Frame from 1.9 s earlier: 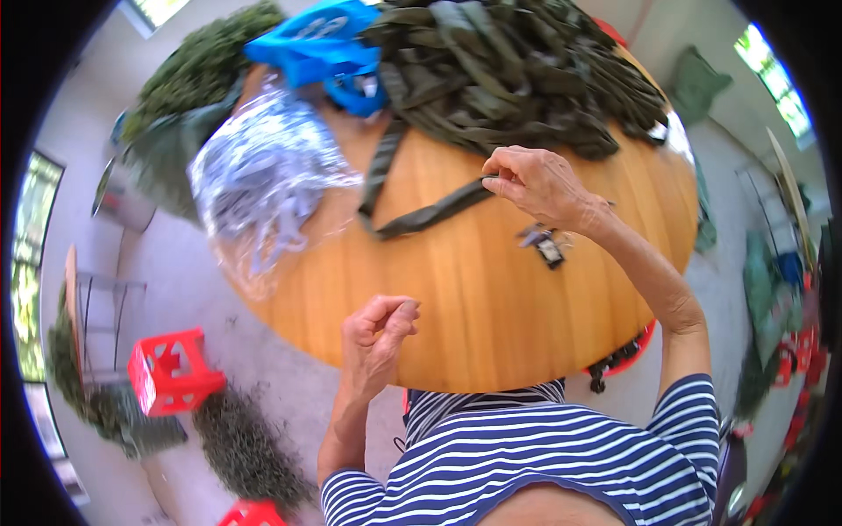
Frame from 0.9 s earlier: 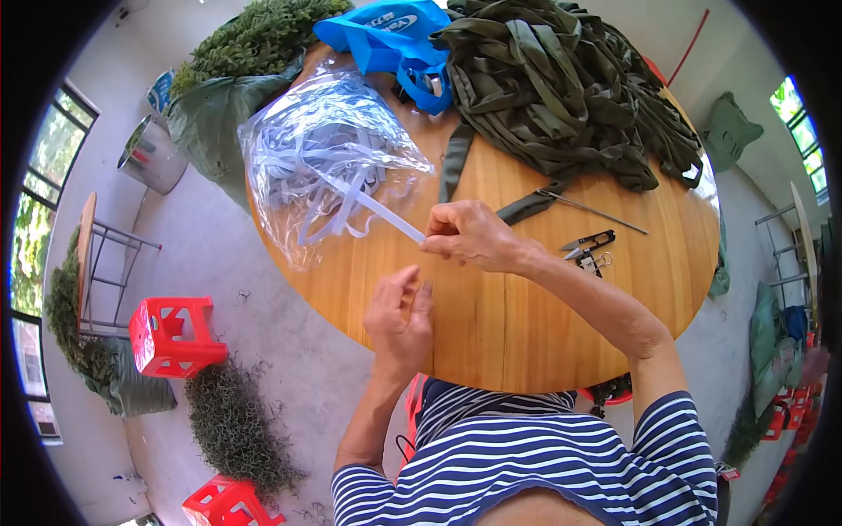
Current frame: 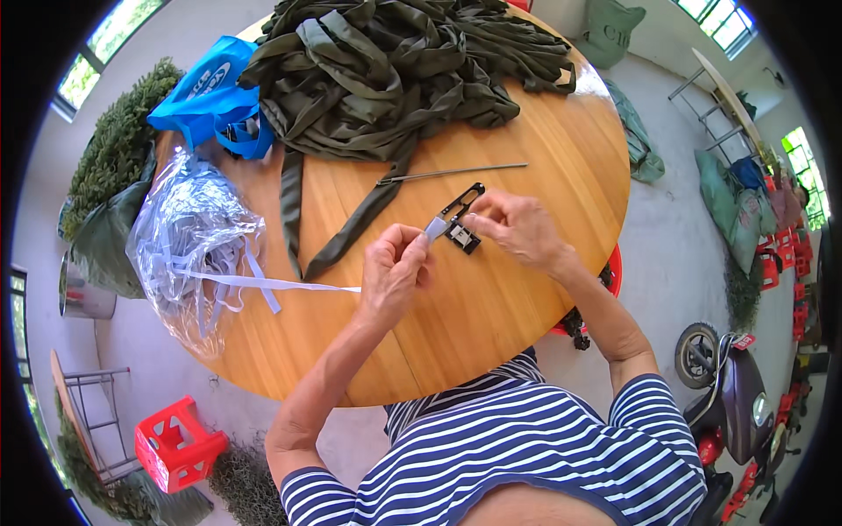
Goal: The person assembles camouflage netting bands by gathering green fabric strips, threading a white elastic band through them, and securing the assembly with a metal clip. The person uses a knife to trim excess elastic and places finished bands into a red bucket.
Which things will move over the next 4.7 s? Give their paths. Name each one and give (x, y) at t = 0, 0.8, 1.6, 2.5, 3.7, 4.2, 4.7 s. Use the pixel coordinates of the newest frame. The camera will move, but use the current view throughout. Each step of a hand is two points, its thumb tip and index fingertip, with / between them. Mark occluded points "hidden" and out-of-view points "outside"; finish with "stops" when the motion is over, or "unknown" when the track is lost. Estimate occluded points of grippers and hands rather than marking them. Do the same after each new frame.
black binder clip: (463, 237) (443, 248) (456, 239) (459, 246) (468, 259) stops
left hand: (427, 238)/(431, 245) (433, 245)/(437, 249) (426, 253)/(425, 265) (433, 259)/(431, 264) (442, 264)/(444, 267) (444, 271)/(444, 271) (446, 271)/(445, 275)
right hand: (475, 215)/(484, 217) (441, 212)/(458, 231) (462, 184)/(467, 228) (469, 201)/(469, 220) (473, 213)/(481, 244) stops

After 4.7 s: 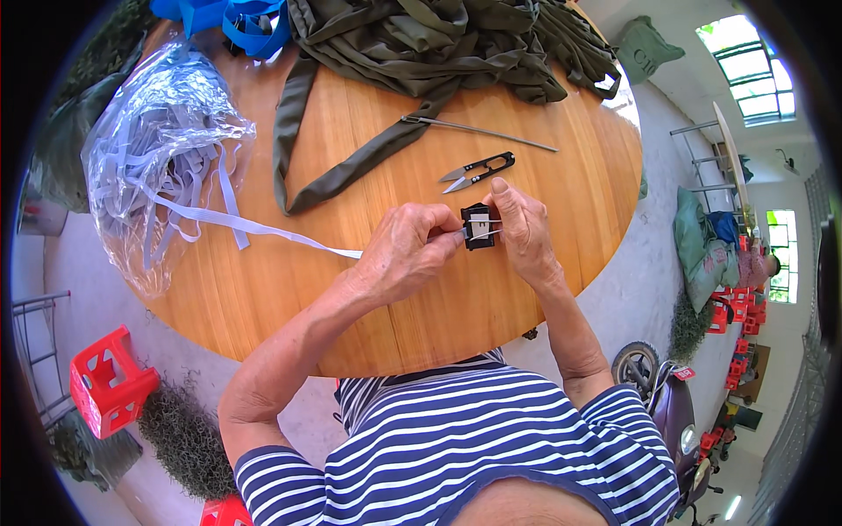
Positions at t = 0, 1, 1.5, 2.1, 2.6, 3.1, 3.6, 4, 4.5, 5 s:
white elastic band: (286, 234) (376, 296) (376, 296) (387, 303) (461, 305) (469, 327) (470, 329) (470, 329) (470, 330) (468, 316)
black binder clip: (479, 226) (591, 173) stops
long metal threading rod: (483, 133) (469, 129) (265, 111) (271, 370) (314, 360) (334, 284) (346, 284) (350, 280) (349, 322) (356, 314)
left hand: (457, 236)/(452, 240) (428, 196)/(421, 196) (230, 126)/(241, 92) (226, 301)/(244, 276) (300, 287)/(309, 265) (339, 291)/(329, 272) (351, 292)/(342, 281) (345, 294)/(340, 275) (332, 284)/(346, 277) (338, 280)/(347, 289)
right hand: (501, 180)/(490, 213) (502, 132)/(504, 114) (294, 156)/(288, 126) (260, 214)/(263, 210) (351, 261)/(359, 267) (355, 280)/(369, 290) (353, 269)/(370, 281) (359, 280)/(366, 286) (359, 289)/(365, 298) (384, 283)/(396, 282)

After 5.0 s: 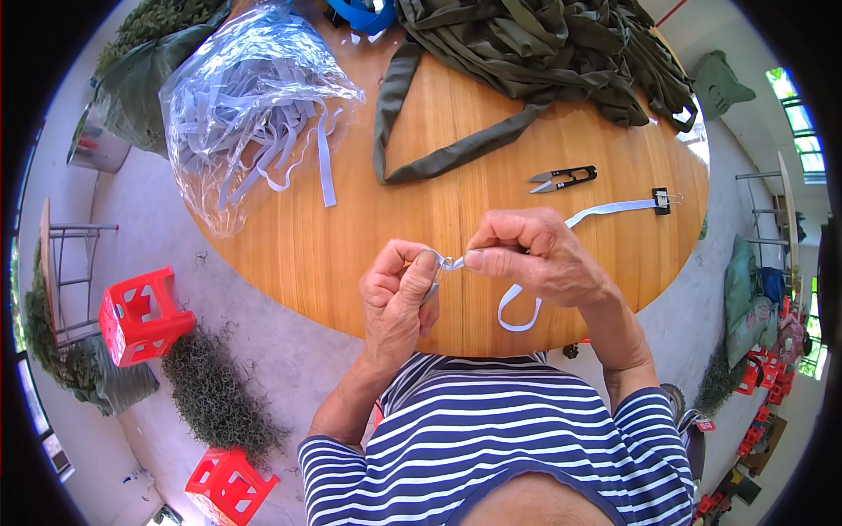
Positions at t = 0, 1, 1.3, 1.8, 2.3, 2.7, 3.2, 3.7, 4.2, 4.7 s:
olive green fabric loop: (399, 175) (399, 175) (399, 175) (406, 173) (407, 201) (377, 195) (360, 224) (357, 224) (369, 111) (389, 130)
white elastic band: (537, 310) (535, 311) (537, 316) (561, 289) stops
long metal threading rod: (430, 289) (427, 283) (415, 299) (407, 280) (429, 274) stops
left hand: (426, 251)/(430, 263) (423, 237)/(428, 254) (417, 249)/(428, 251) (512, 277)/(522, 270) (412, 201)/(409, 178) (307, 240)/(343, 230) (297, 257)/(324, 251) (288, 254)/(307, 258) (420, 153)/(445, 165) (462, 161)/(466, 183)
right hand: (472, 262)/(481, 264) (464, 250)/(473, 257) (456, 251)/(456, 244) (453, 179)/(451, 167) (414, 357)/(415, 349) (505, 43)/(494, 27) (471, 54)/(472, 30) (466, 69)/(466, 60) (507, 86)/(510, 78) (505, 191)/(484, 158)

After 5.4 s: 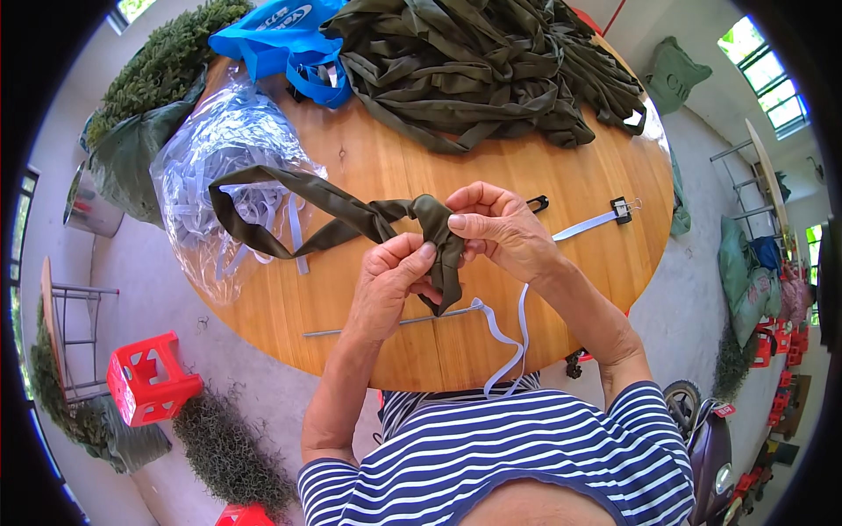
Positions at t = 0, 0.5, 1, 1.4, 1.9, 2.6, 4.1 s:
olive green fabric loop: (349, 217) (347, 219) (310, 221) (303, 226) (312, 227) (391, 231) (394, 263)
white elastic band: (522, 316) (522, 316) (514, 357) (565, 339) (551, 348) (540, 272) (540, 278)
long metal threading rod: (405, 321) (405, 321) (430, 308) (436, 293) (436, 277) hidden hidden
left hand: (429, 243)/(442, 252) (405, 229)/(426, 233) (319, 250)/(337, 237) (314, 262)/(326, 244) (353, 257)/(348, 232) (423, 253)/(430, 234) (399, 253)/(418, 261)
right hand: (459, 219)/(450, 207) (453, 228)/(454, 204) (479, 308)/(481, 300) (539, 306)/(524, 295) (529, 306)/(508, 288) (498, 295)/(488, 272) (487, 316)/(478, 279)

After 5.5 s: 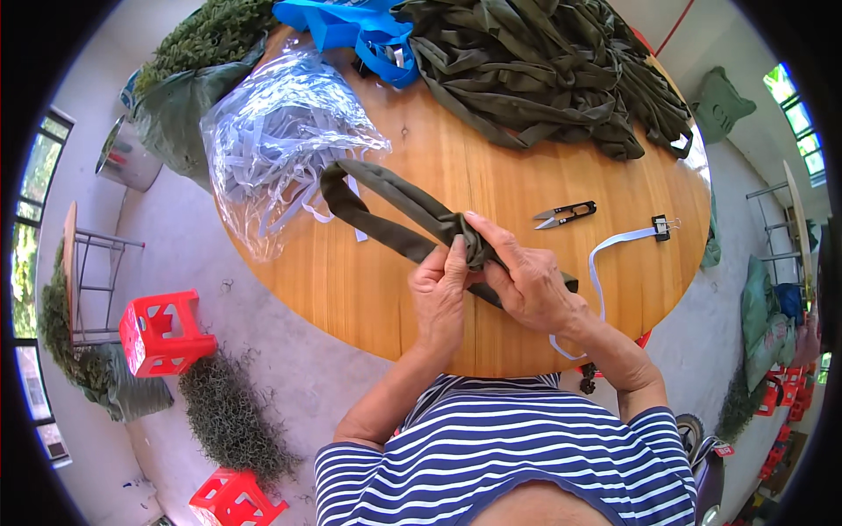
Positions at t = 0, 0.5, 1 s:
olive green fabric loop: (434, 230) (451, 239) (431, 225)
left hand: (454, 239)/(468, 237) (449, 235)/(465, 240) (396, 207)/(415, 204)
right hand: (486, 264)/(476, 214) (503, 278)/(496, 248) (507, 283)/(516, 261)

